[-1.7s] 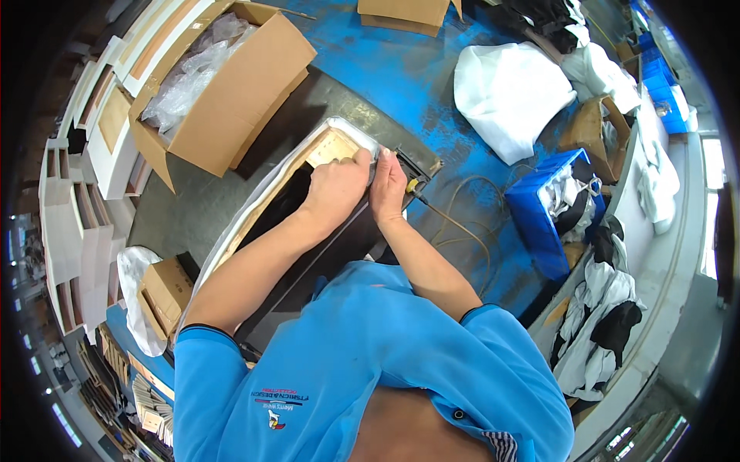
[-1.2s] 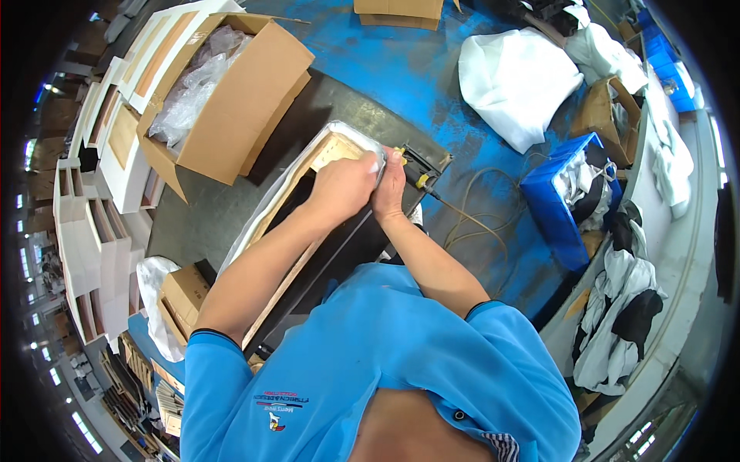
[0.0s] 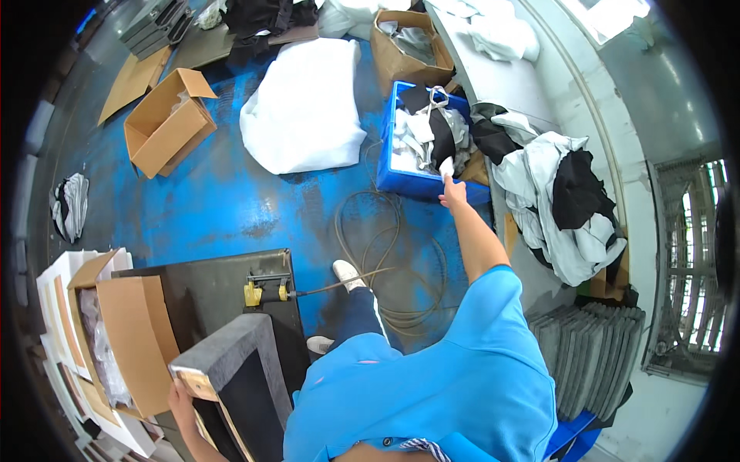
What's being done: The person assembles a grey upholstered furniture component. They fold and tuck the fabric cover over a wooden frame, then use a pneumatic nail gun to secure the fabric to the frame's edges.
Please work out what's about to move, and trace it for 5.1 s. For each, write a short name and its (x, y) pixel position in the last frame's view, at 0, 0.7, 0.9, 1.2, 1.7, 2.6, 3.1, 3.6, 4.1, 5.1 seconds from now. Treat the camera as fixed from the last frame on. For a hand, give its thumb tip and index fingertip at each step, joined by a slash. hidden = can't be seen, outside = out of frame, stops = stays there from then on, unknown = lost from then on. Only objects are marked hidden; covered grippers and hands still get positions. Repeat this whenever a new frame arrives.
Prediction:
grey upholstered wooden frame: (237, 387) (251, 426) (242, 424) (238, 425) (234, 431) (249, 419) (228, 408) (201, 376) (237, 415) (253, 404)
yellow pneumatic nail gun: (266, 291) (266, 291) (266, 291) (266, 291) (266, 291) (266, 291) (266, 291) (279, 282) (203, 360) (210, 368)
left hand: (174, 373)/(179, 372) (228, 371)/(225, 362) (232, 367)/(227, 362) (227, 364)/(222, 361) (224, 372)/(219, 373) (217, 344)/(221, 332) (206, 352)/(208, 337) (202, 365)/(201, 345) (201, 342)/(203, 327) (208, 345)/(220, 327)
right hand: (450, 177)/(455, 183) (237, 353)/(228, 345) (249, 349)/(238, 342) (234, 347)/(225, 345) (228, 347)/(218, 346) (231, 341)/(227, 335) (237, 288)/(235, 299) (285, 293)/(287, 276) (214, 361)/(216, 351) (218, 373)/(226, 366)

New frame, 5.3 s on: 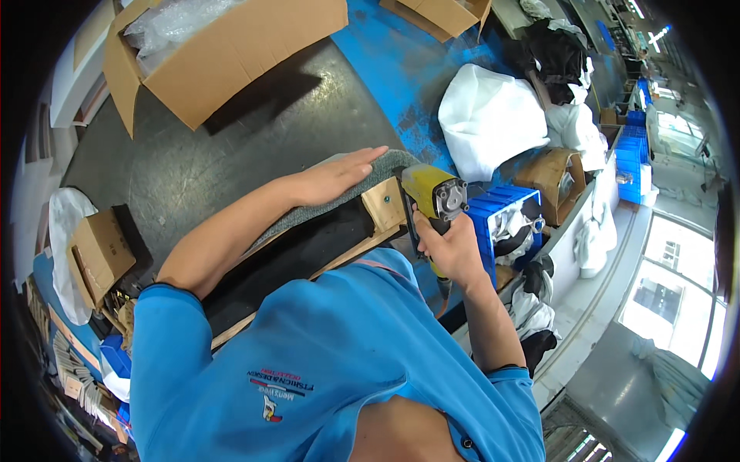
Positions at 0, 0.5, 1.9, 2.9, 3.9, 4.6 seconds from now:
grey upholstered wooden frame: (295, 240) (295, 244) (279, 244) (276, 240) (268, 245) (268, 244)
yellow pneumatic nail gun: (431, 210) (415, 212) (429, 174) (433, 187) (442, 218) (444, 216)
left hand: (370, 165)/(384, 144) (371, 193)/(384, 139) (406, 207)/(401, 203) (404, 191)/(392, 190) (403, 180)/(397, 169) (394, 209)/(377, 212)
right hand: (417, 219)/(419, 221) (403, 222)/(404, 224) (411, 178)/(408, 156) (411, 193)/(413, 177) (431, 238)/(430, 211) (433, 231)/(430, 221)

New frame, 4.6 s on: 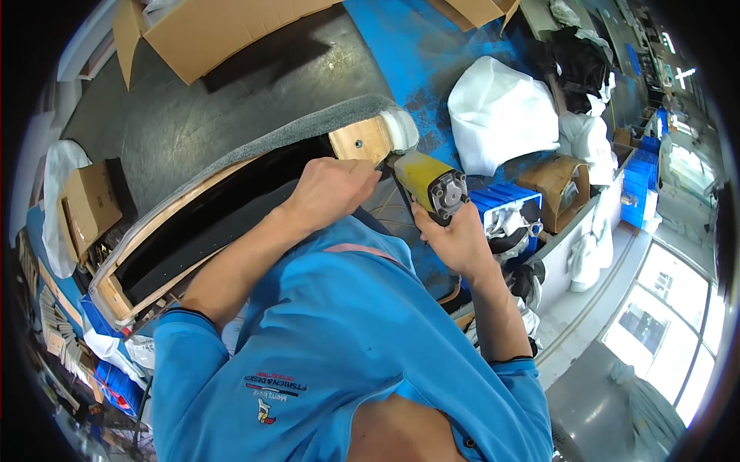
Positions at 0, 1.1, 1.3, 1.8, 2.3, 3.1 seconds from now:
grey upholstered wooden frame: (237, 202) (235, 199) (275, 191) (281, 182) (268, 195) (258, 204)
yellow pneumatic nail gun: (429, 194) (455, 225) (440, 206) (405, 166) (406, 165) (452, 190)
left hand: (377, 181)/(358, 182) (399, 154)/(412, 135) (389, 156)/(397, 148) (378, 165)/(397, 161) (354, 169)/(384, 163) (356, 182)/(387, 167)
right hand: (416, 210)/(416, 200) (433, 219)/(437, 223) (414, 202)/(428, 193) (386, 173)/(392, 144) (391, 165)/(395, 141) (456, 211)/(435, 161)

